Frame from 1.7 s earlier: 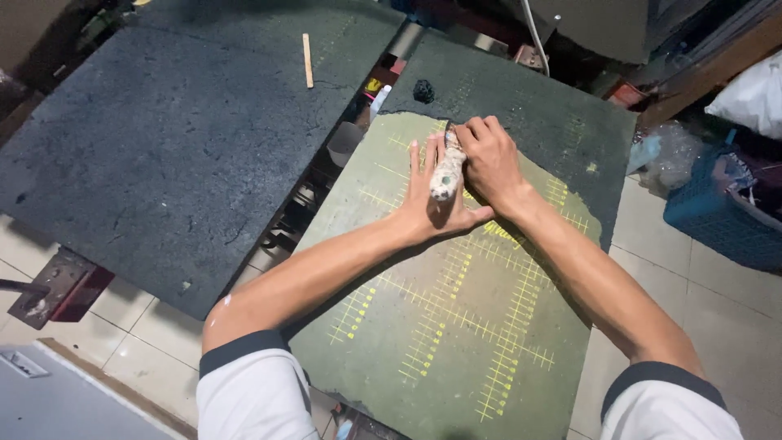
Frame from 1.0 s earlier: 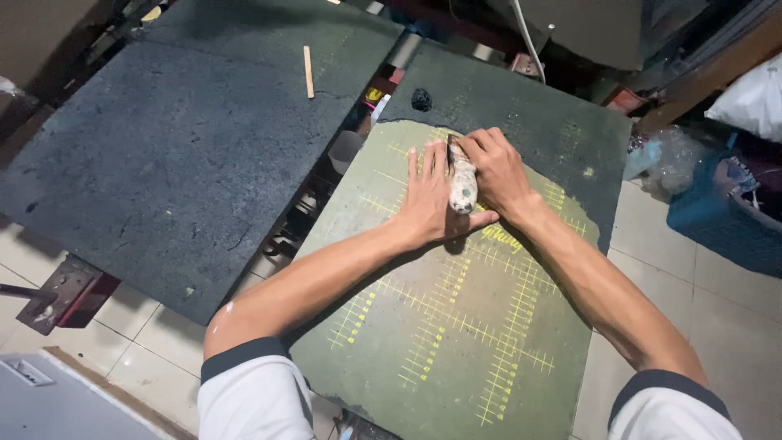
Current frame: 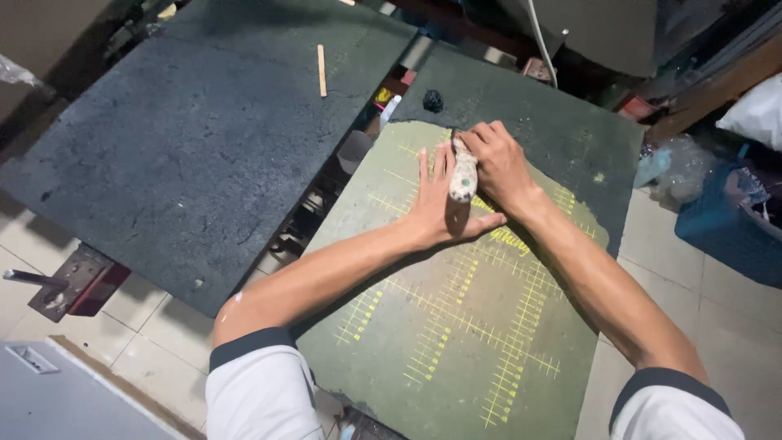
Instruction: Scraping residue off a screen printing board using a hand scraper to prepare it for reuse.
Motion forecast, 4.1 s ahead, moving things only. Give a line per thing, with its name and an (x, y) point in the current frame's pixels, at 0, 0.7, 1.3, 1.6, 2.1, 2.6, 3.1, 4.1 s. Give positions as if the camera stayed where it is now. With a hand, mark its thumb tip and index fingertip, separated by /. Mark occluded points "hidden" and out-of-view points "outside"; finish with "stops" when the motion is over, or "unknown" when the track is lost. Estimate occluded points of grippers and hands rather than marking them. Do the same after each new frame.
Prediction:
paint-stained white-handled scraper: (464, 166) (460, 169) (495, 172) (507, 170) (505, 172) (503, 175) (504, 176) (478, 178)
left hand: (509, 226)/(466, 152) (510, 225)/(466, 154) (492, 213)/(466, 157) (494, 201)/(468, 155) (492, 198)/(468, 154) (489, 199)/(466, 154) (490, 199)/(466, 152) (485, 212)/(459, 155)
right hand: (463, 150)/(462, 141) (469, 148)/(464, 139) (480, 143)/(482, 123) (490, 145)/(488, 121) (490, 139)/(483, 124) (489, 146)/(480, 126) (488, 146)/(480, 126) (473, 157)/(470, 146)

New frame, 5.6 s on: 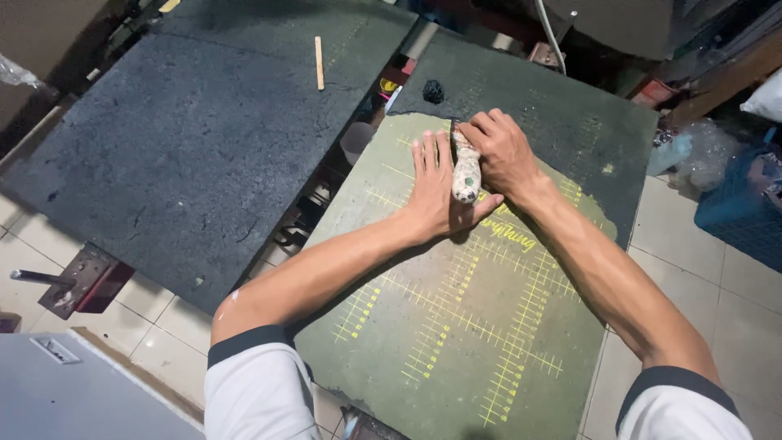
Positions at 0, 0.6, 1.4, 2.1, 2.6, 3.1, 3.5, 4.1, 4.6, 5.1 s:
paint-stained white-handled scraper: (466, 164) (463, 161) (475, 158) (468, 160) (466, 156) (506, 119) (459, 158) (456, 165) (459, 157) (476, 159)
right hand: (462, 141)/(461, 131) (468, 136)/(461, 131) (467, 132)/(465, 126) (458, 138)/(454, 127) (456, 138)/(455, 127) (482, 117)/(472, 112) (459, 138)/(453, 133) (461, 135)/(459, 133) (460, 135)/(456, 130) (456, 142)/(458, 127)

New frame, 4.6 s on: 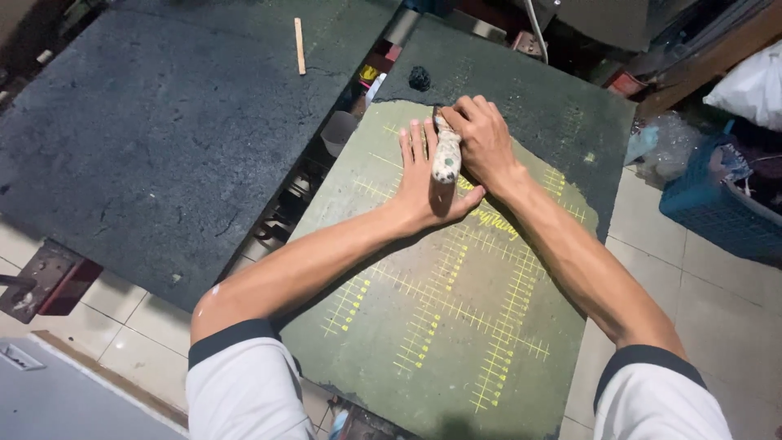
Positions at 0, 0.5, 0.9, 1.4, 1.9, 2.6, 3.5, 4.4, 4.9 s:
paint-stained white-handled scraper: (447, 147) (465, 148) (453, 139) (443, 135) (438, 148) (450, 147) (447, 143) (445, 151) (442, 148)
left hand: (486, 196)/(443, 130) (486, 195)/(443, 133) (493, 195)/(437, 129) (488, 192)/(442, 130) (489, 196)/(441, 130) (487, 196)/(438, 129) (491, 196)/(437, 130) (488, 192)/(426, 120) (483, 196)/(423, 121)
right hand: (448, 124)/(445, 119) (444, 131)/(446, 116) (443, 122)/(437, 113) (438, 120)/(436, 111) (434, 126)/(434, 115) (440, 127)/(438, 117) (437, 123)/(434, 115) (436, 122)/(435, 114) (430, 124)/(430, 118)

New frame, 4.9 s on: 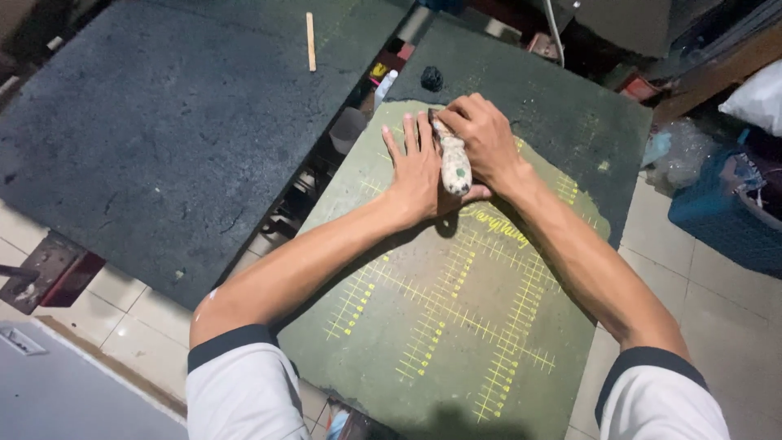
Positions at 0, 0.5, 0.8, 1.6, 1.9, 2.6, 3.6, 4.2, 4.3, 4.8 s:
left hand: (492, 204)/(433, 125) (476, 199)/(432, 127) (489, 200)/(435, 125) (488, 199)/(433, 125) (488, 199)/(435, 126) (486, 198)/(434, 128) (486, 199)/(435, 128) (490, 204)/(430, 125) (485, 207)/(429, 126) (487, 201)/(427, 119)
right hand: (440, 128)/(441, 122) (443, 126)/(442, 118) (440, 123)/(439, 114) (443, 126)/(444, 119) (445, 123)/(444, 114) (444, 127)/(446, 119) (445, 122)/(445, 113) (437, 124)/(436, 111) (440, 121)/(439, 111) (437, 119)/(438, 105)

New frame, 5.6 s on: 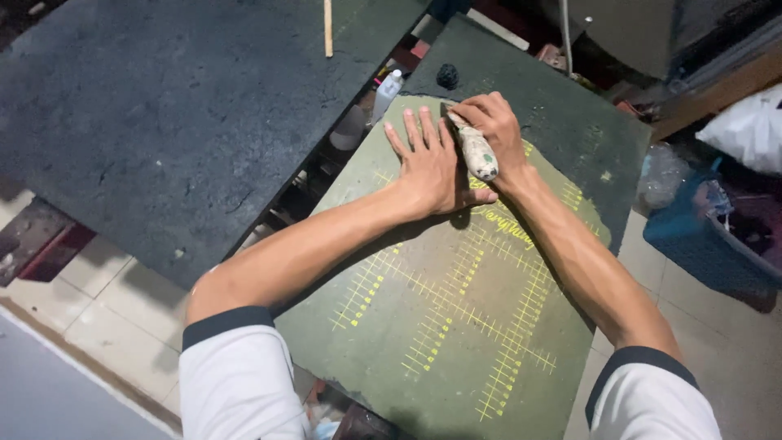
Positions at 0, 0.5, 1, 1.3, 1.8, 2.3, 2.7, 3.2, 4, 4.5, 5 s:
paint-stained white-handled scraper: (472, 142) (467, 142) (470, 142) (460, 141) (459, 146) (452, 145) (464, 148) (464, 147) stops
left hand: (495, 205)/(440, 121) (497, 203)/(441, 122) (485, 191)/(441, 122) (491, 190)/(440, 120) (491, 190)/(443, 118) (497, 193)/(434, 111) (446, 173)/(436, 122) (479, 192)/(441, 121) (489, 184)/(442, 111) stops
right hand: (451, 121)/(453, 109) (454, 116)/(456, 111) (456, 117)/(457, 107) (449, 118)/(449, 106) (445, 121)/(447, 109) (448, 116)/(447, 107) (447, 120)/(447, 111) (443, 129)/(446, 109) (442, 112)/(441, 100) (441, 112)/(442, 99) (437, 113)/(436, 101)

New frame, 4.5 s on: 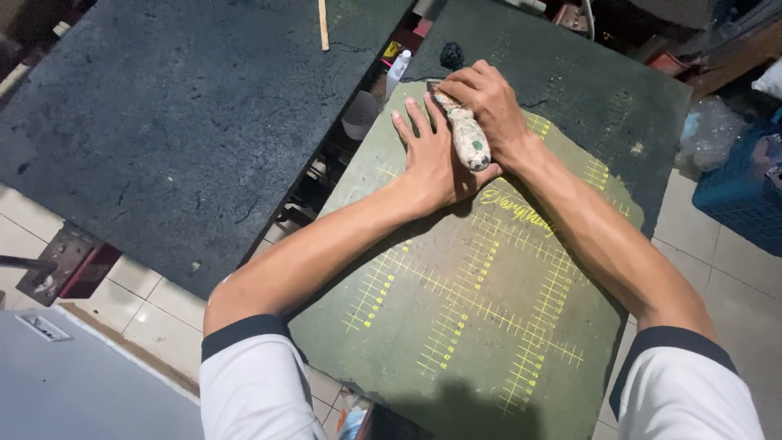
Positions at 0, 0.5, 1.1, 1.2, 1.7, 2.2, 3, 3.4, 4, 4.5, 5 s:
paint-stained white-handled scraper: (463, 126) (466, 128) (466, 122) (464, 122) (460, 122) (460, 126) (465, 122) (457, 121) (456, 123) (460, 109) (463, 116)
left hand: (501, 170)/(450, 96) (502, 173)/(442, 97) (504, 182)/(450, 97) (503, 181)/(447, 97) (501, 180)/(440, 97) (476, 196)/(436, 110) (491, 200)/(433, 111) stops
right hand: (445, 97)/(444, 82) (440, 99)/(437, 85) (440, 94)/(435, 80) (441, 93)/(436, 78) (444, 96)/(439, 81) (437, 109)/(440, 84) (431, 105)/(432, 84) (438, 100)/(438, 88) (436, 97)/(429, 81) (432, 97)/(431, 83) (428, 96)/(428, 84)

